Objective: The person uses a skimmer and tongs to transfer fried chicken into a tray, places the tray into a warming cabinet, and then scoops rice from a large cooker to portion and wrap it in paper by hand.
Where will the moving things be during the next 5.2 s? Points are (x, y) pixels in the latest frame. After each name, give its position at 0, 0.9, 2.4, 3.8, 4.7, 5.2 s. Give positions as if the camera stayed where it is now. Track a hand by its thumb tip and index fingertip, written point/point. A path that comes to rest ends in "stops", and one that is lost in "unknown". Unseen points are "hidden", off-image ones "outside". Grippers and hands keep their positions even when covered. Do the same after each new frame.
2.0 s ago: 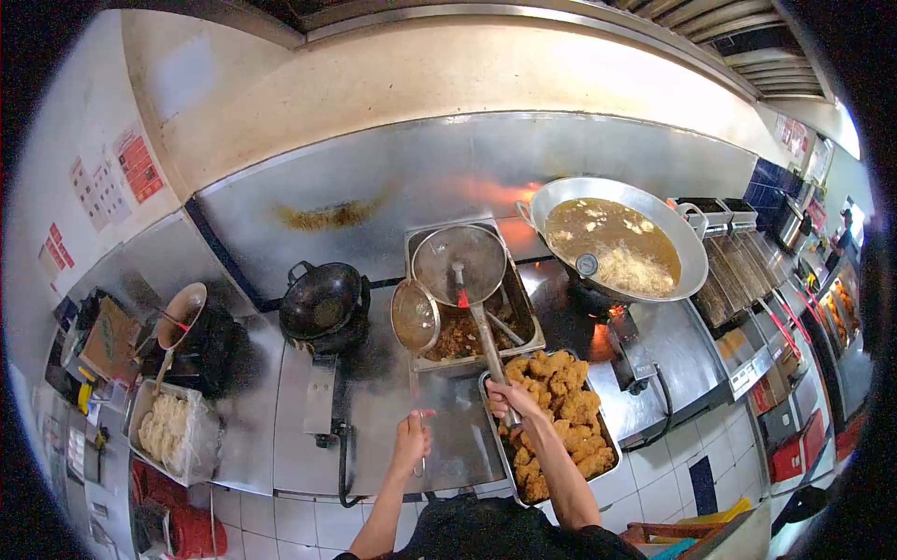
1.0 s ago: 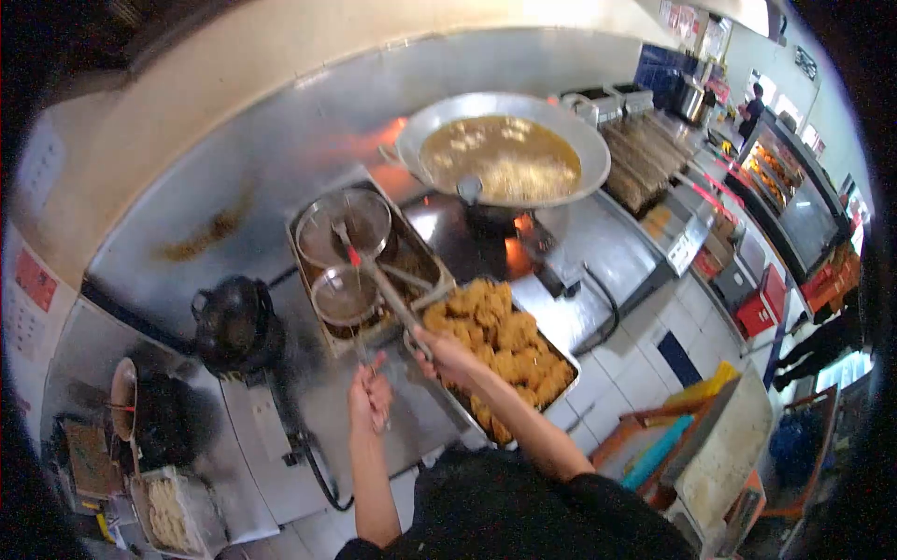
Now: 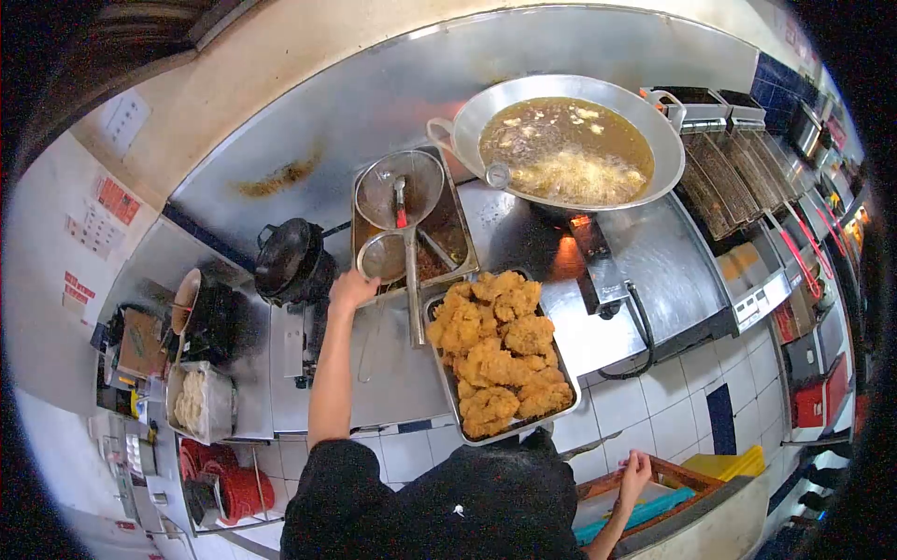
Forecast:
small wire-handled strainer: (381, 260) (361, 255) (619, 117) (633, 128) (625, 163) (601, 141)
left hand: (378, 278)/(359, 282) (376, 348)/(395, 355) (595, 148)/(585, 143) (612, 136)/(606, 139) (609, 190)/(597, 189) (577, 165)/(570, 165)
right hand: (633, 452)/(630, 454) (598, 447)/(594, 450) (660, 421)/(656, 424) (663, 427)/(656, 436) (659, 423)/(656, 426) (659, 425)/(656, 426)

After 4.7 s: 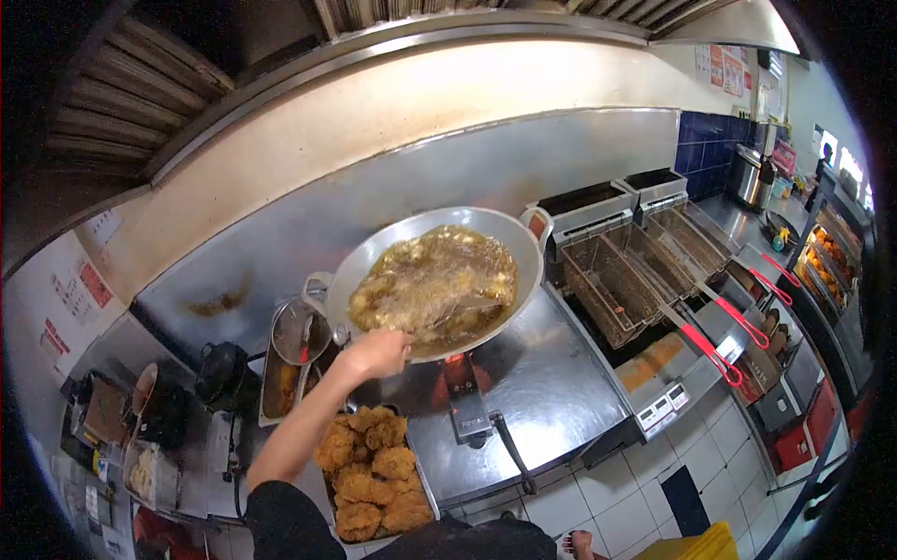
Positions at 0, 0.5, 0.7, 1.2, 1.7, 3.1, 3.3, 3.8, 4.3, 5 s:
small wire-handled strainer: (451, 311) (443, 285) (426, 291) (412, 281) (426, 301) (412, 307) (331, 303) (263, 395) (281, 387) (281, 387)
steel tray of fried chicken: (371, 473) (371, 473) (371, 473) (371, 473) (371, 473) (371, 473) (371, 473) (371, 473) (371, 473) (406, 497)
left hand: (405, 350)/(403, 346) (394, 323)/(395, 320) (367, 327)/(380, 317) (353, 333)/(358, 325) (365, 346)/(368, 343) (361, 429)/(365, 413) (300, 435)/(301, 414) (251, 463)/(258, 455) (259, 471)/(271, 467) (332, 456)/(349, 464)
right hand: (572, 532)/(568, 535) (569, 535)/(565, 536) (564, 543)/(560, 545) (575, 536)/(570, 538) (568, 533)/(564, 537) (478, 452)/(483, 453) (483, 438)/(480, 442) (483, 434)/(475, 442) (455, 524)/(451, 532) (475, 536)/(469, 537)

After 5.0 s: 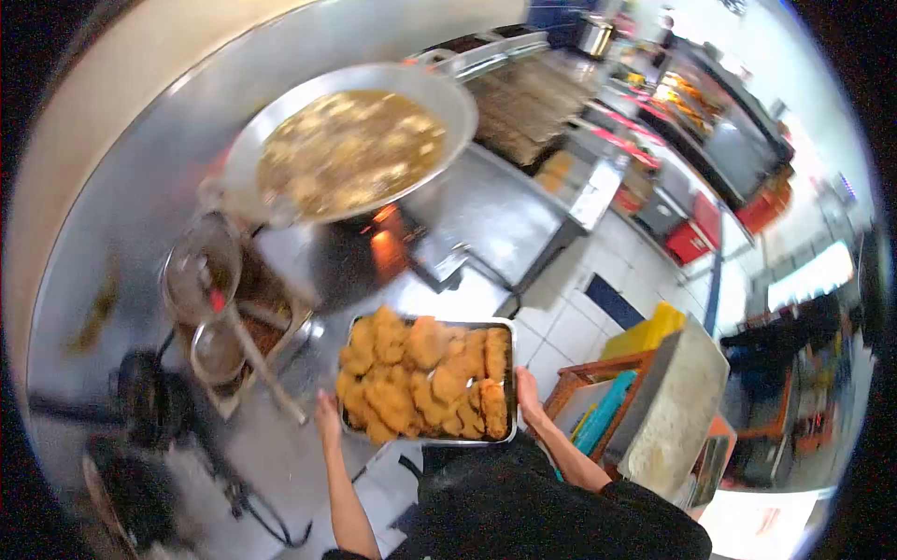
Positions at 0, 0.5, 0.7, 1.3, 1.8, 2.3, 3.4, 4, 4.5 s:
steel tray of fried chicken: (426, 378) (497, 353) (586, 301) (723, 241) (723, 167) (696, 105) (696, 93) (694, 87) (697, 86)
left hand: (321, 391)/(340, 390) (370, 386)/(363, 398) (480, 309)/(472, 327) (682, 190)/(673, 208) (697, 123)/(691, 135) (682, 81)/(683, 92) (699, 92)/(697, 95) (703, 84)/(703, 86) (696, 78)/(697, 82)
right hand: (520, 367)/(511, 376) (596, 322)/(581, 337) (669, 283)/(651, 300) (767, 279)/(756, 285) (760, 205)/(754, 211) (723, 109)/(718, 114) (721, 109)/(718, 110) (717, 101)/(715, 102) (719, 97)/(719, 99)

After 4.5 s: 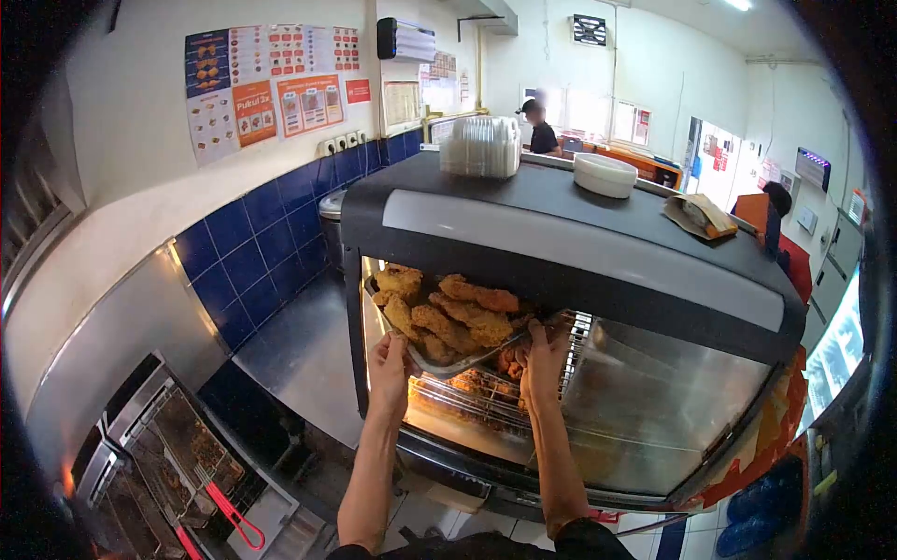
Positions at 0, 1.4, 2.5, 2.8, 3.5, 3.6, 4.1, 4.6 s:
steel tray of fried chicken: (455, 318) (463, 307) (487, 305) (499, 301) (484, 291) stops
sliding glass cabinet door: (659, 413) (659, 413) (659, 413) (659, 413) (640, 409) (638, 402) (548, 389) (442, 397)
left hand: (399, 333)/(410, 342) (409, 313)/(415, 294) (435, 305)/(434, 281) (445, 298)/(445, 278) (485, 434)/(485, 429) (465, 508)/(461, 508) outside outside
right hand: (533, 322)/(537, 327) (455, 328)/(473, 324) (454, 310)/(464, 315) (453, 307)/(461, 307) (720, 451)/(728, 451) (712, 442)/(726, 443) (614, 427)/(626, 414) (413, 487)/(408, 484)

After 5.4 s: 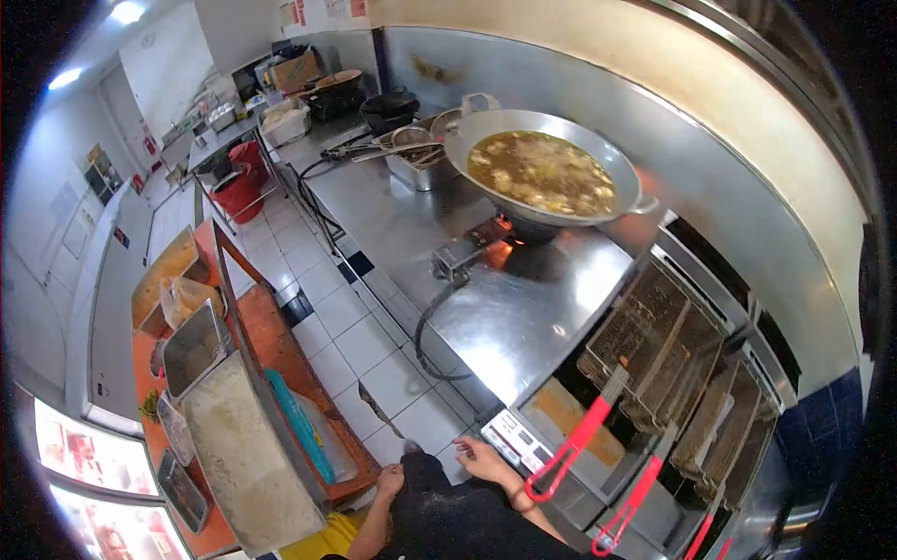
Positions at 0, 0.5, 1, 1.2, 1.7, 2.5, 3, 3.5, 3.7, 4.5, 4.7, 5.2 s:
red-handled metal tongs: hidden (453, 134) (453, 134) (453, 134) (458, 128) (422, 126) (493, 53) (614, 319) (602, 352) (601, 342) stops
left hand: (401, 465)/(400, 466) (335, 253)/(340, 253) (338, 141)/(339, 140) (364, 124)/(368, 124) (448, 138)/(447, 137) (409, 118)/(406, 119) (469, 35)/(470, 49) (622, 288)/(617, 285) (635, 331)/(629, 327) (376, 112)/(379, 110) (360, 140)/(363, 153) (356, 157)/(357, 171)
right hand: (458, 457)/(455, 442) (382, 348)/(390, 347) (363, 214)/(368, 213) (365, 188)/(371, 188) (322, 275)/(324, 282) (345, 308)/(350, 315) (379, 357)/(384, 362) (373, 404)/(373, 406) (388, 424)/(388, 425) (413, 393)/(411, 394) (400, 337)/(396, 342) (448, 281)/(444, 282)

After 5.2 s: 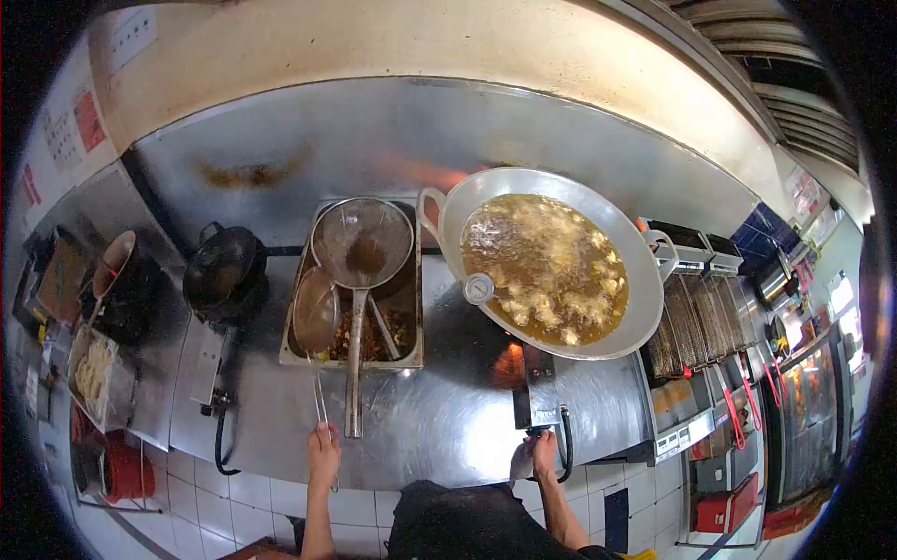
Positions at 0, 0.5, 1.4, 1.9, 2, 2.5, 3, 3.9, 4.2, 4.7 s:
small wire-handled strainer: (315, 316) (292, 269) (320, 308) (320, 308) (320, 311) (294, 240) (556, 221) (592, 248) (544, 201) (586, 262)
left hand: (321, 422)/(338, 435) (301, 365)/(319, 379) (275, 393)/(264, 385) (311, 379)/(326, 384) (305, 375)/(323, 380) (304, 374)/(320, 376) (535, 269)/(536, 248) (597, 267)/(597, 259) (542, 225)/(542, 219) (599, 290)/(599, 276)
right hand: (548, 429)/(538, 432) (548, 434)/(535, 441) (552, 465)/(544, 469) (560, 436)/(539, 439) (555, 433)/(535, 436) (543, 427)/(534, 435) (551, 455)/(541, 463) (578, 517)/(574, 518) (581, 509)/(575, 511) (566, 512)/(558, 516)

